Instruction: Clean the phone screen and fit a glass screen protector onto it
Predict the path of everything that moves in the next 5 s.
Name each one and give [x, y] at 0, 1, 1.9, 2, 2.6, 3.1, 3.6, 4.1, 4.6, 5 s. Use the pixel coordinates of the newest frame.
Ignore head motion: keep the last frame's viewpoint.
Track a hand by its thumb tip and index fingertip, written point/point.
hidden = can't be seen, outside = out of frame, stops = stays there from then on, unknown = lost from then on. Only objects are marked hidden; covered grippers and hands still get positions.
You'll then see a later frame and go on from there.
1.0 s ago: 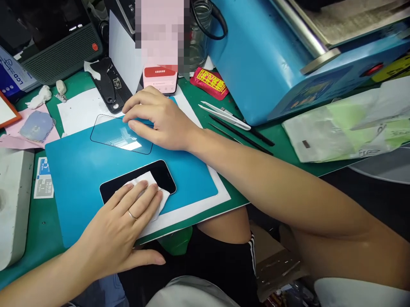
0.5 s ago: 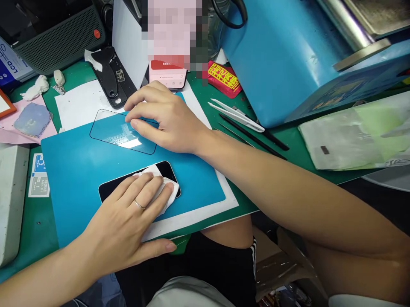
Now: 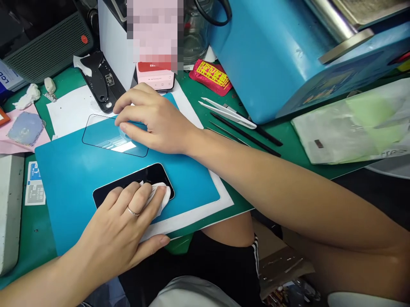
left hand: [167, 233]/[165, 189] [161, 223]/[163, 190] [157, 219]/[165, 192] [158, 216]/[162, 188] [158, 219]/[163, 189] [157, 221]/[167, 195] [151, 215]/[156, 187] [154, 218]/[163, 190] [153, 220]/[159, 191] [153, 218]/[153, 186]
right hand: [122, 122]/[113, 129] [119, 119]/[113, 130] [118, 121]/[112, 133] [118, 121]/[113, 133] [117, 122]/[113, 132] [117, 122]/[114, 134] [116, 123]/[114, 134] stops

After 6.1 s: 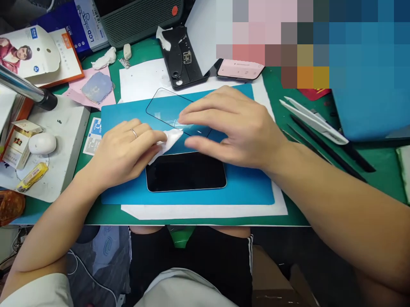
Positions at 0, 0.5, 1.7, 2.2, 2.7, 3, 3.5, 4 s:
white cleaning wipe: [167, 142] [190, 133] [201, 172] [196, 166] [194, 169] [188, 170] [194, 169] [190, 170]
left hand: [158, 145]/[163, 143] [171, 201]/[168, 146] [163, 176]/[163, 144] [160, 181]/[151, 157] [162, 182]/[151, 161] stops
right hand: [182, 146]/[172, 130] [189, 126]/[196, 137] [204, 183]/[200, 185] [194, 177]/[201, 176] [188, 178]/[198, 182] [185, 178]/[194, 183] [187, 176]/[198, 181] [184, 174]/[191, 180]

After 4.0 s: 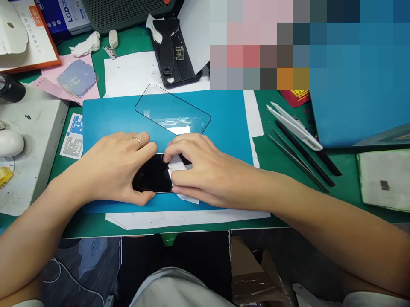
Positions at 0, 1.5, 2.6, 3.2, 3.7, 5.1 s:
white cleaning wipe: [181, 176] [146, 183] [212, 180] [216, 175] [196, 160] [146, 184]
left hand: [151, 189]/[143, 166] [121, 129]/[113, 147] [118, 129]/[111, 145] [117, 129]/[111, 144] [118, 130]/[113, 147] [122, 121]/[111, 142]
right hand: [175, 181]/[181, 187] [136, 187]/[140, 190] [204, 181]/[210, 187] [206, 173]/[211, 180] [183, 153]/[191, 159] [135, 191]/[143, 196]

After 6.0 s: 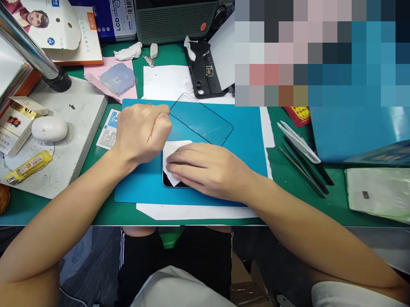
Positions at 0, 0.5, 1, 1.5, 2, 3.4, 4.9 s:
white cleaning wipe: [176, 160] [177, 158] [176, 154] [185, 172] [181, 156] [224, 149] [225, 160]
left hand: [162, 115]/[153, 132] [163, 115]/[153, 131] [164, 116]/[152, 131] [176, 121]/[156, 136] [170, 127]/[157, 139] [167, 132]/[157, 142] [163, 123]/[155, 135]
right hand: [173, 172]/[169, 173] [175, 184]/[176, 181] [172, 182]/[163, 165] [159, 229]/[165, 172] [137, 201]/[158, 157] [186, 195]/[202, 148] [182, 204]/[201, 155]

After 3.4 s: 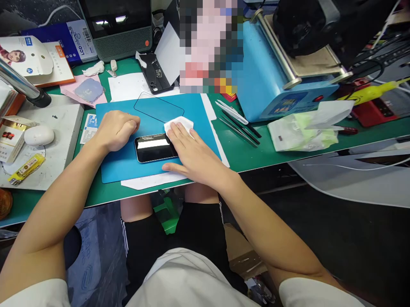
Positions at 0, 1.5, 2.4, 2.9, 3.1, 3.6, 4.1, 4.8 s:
white cleaning wipe: [179, 130] [179, 136] [184, 148] [178, 134] [156, 134] [145, 155] [182, 141] [146, 135]
right hand: [159, 169]/[166, 134] [155, 174]/[166, 138] [161, 194]/[169, 152] [149, 173]/[163, 135] [126, 180]/[141, 136] [128, 216]/[134, 162] [163, 178]/[172, 142] [117, 181]/[131, 137]

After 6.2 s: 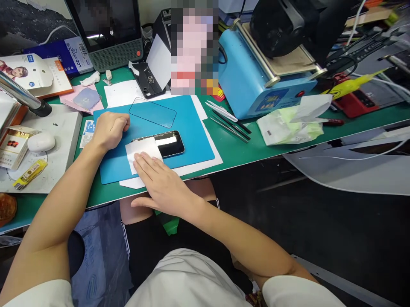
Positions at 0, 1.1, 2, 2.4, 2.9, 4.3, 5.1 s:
white cleaning wipe: [143, 154] [151, 136] [170, 149] [181, 141] [174, 141] [171, 144] [160, 148]
right hand: [127, 204]/[132, 161] [127, 178]/[136, 139] [154, 186]/[158, 153] [166, 170]/[170, 143] [152, 165]/[158, 133] [150, 174]/[154, 135] [132, 188]/[142, 143]

